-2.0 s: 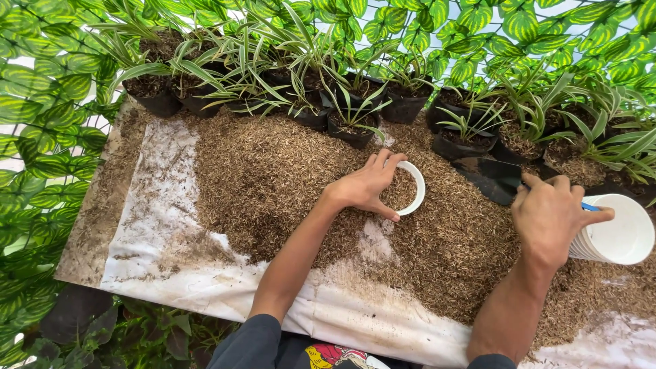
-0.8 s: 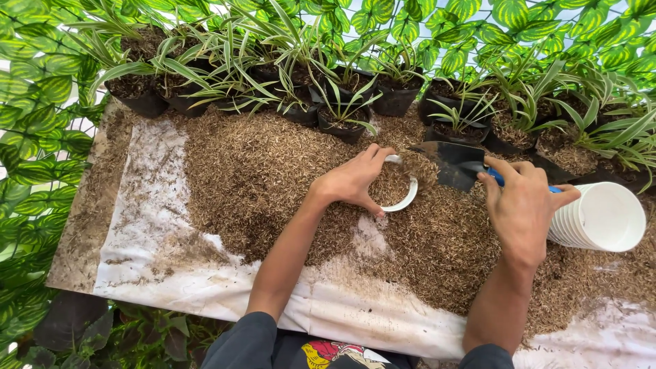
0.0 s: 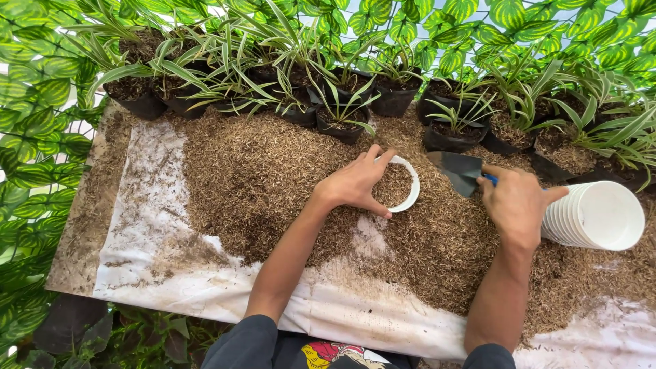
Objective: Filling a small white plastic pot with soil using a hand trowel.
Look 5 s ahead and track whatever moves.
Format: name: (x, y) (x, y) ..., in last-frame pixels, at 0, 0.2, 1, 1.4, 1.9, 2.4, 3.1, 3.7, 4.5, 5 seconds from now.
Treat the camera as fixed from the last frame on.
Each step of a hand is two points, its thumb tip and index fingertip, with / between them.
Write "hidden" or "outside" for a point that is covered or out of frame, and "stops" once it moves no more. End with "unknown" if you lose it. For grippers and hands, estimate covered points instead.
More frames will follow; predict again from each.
hand trowel with black blade and blue handle: (472, 173) (476, 173) (485, 147) (477, 141) (469, 151) (460, 160) (424, 169) (425, 170) (439, 160) (424, 176)
left hand: (388, 221)/(396, 151) (385, 222)/(394, 152) (376, 219)/(384, 162) (386, 217)/(389, 152) (376, 163)/(377, 164) (373, 164)/(377, 167) (373, 165)/(375, 169) (374, 167)/(374, 171) (374, 167)/(371, 171) (372, 166)/(368, 174)
right hand: (481, 176)/(478, 166) (484, 177)/(487, 170) (494, 170)/(504, 164) (483, 165)/(490, 159) (454, 153)/(448, 157) (452, 158)/(446, 167) (422, 166)/(415, 172) (422, 170)/(417, 170) (441, 159)/(437, 161) (416, 176)/(413, 174)

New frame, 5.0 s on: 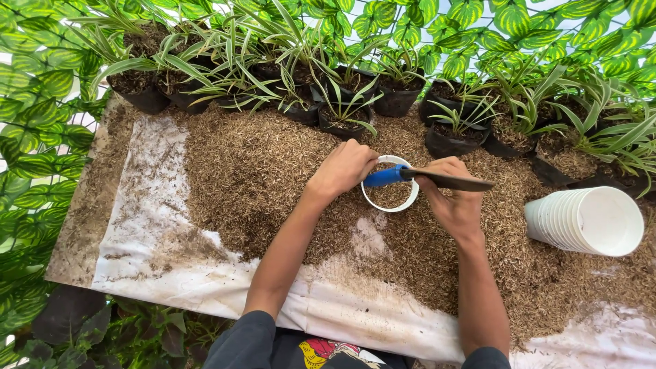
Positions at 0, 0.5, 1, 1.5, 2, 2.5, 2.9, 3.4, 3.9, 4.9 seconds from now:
hand trowel with black blade and blue handle: (423, 176) (428, 184) (439, 176) (431, 172) (423, 179) (471, 155) (446, 155) (465, 166) (466, 169) (482, 172)
left hand: (372, 165)/(368, 173) (374, 165)/(366, 174) (374, 166)/(367, 175) (373, 166)/(366, 175) (373, 165)/(365, 175) (375, 165)/(378, 162) (375, 165)/(378, 160) (387, 197)/(387, 149) (370, 219)/(391, 155) (371, 218)/(385, 152)
right hand: (416, 176)/(412, 174) (428, 183)/(427, 186) (432, 173)/(434, 174) (430, 169)/(428, 167) (413, 179)/(417, 176) (474, 178)/(488, 164) (460, 175)/(467, 152) (473, 174)/(483, 164) (471, 175)/(481, 168) (496, 176)/(513, 165)

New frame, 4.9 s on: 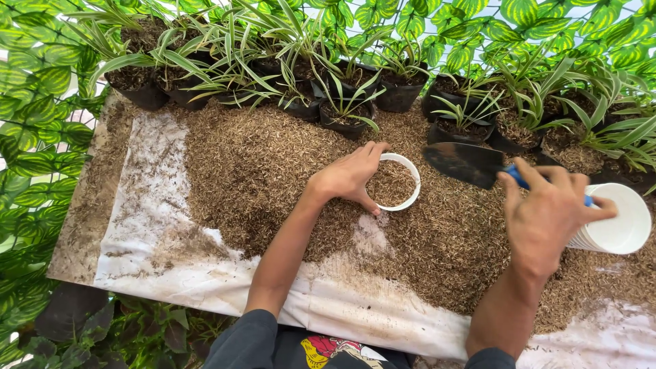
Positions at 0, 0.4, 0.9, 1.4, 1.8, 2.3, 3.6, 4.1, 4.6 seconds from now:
hand trowel with black blade and blue handle: (488, 168) (525, 178) (511, 179) (463, 169) (480, 169) (474, 153) (459, 161) (452, 165) (442, 169)
left hand: (375, 215)/(389, 148) (376, 216)/(390, 148) (377, 217)/(389, 150) (378, 217)/(389, 152) (377, 217)/(389, 151) (385, 210)/(390, 150) (376, 164)/(376, 169) stops
right hand: (503, 172)/(520, 161) (531, 184)/(549, 176) (516, 183)/(527, 178) (467, 175)/(477, 167) (491, 177)/(505, 169) (489, 165)/(491, 154) (452, 157)/(447, 159) (454, 163)/(448, 178) (439, 163)/(430, 170)

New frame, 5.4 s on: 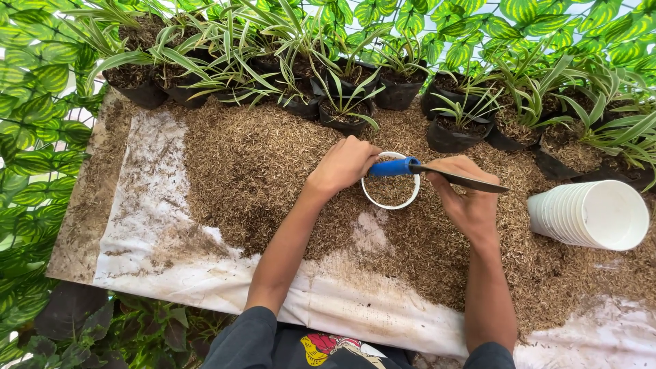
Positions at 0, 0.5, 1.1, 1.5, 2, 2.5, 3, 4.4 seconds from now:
hand trowel with black blade and blue handle: (435, 172) (450, 167) (437, 180) (441, 175) (451, 170) (450, 166) (430, 178) (442, 173)
right hand: (428, 172)/(424, 170) (452, 165)/(449, 165) (435, 179)/(432, 178) (440, 171)/(436, 172) (453, 167)/(449, 169) (448, 163)/(444, 164) (427, 179)/(423, 178) (441, 169)/(436, 168)

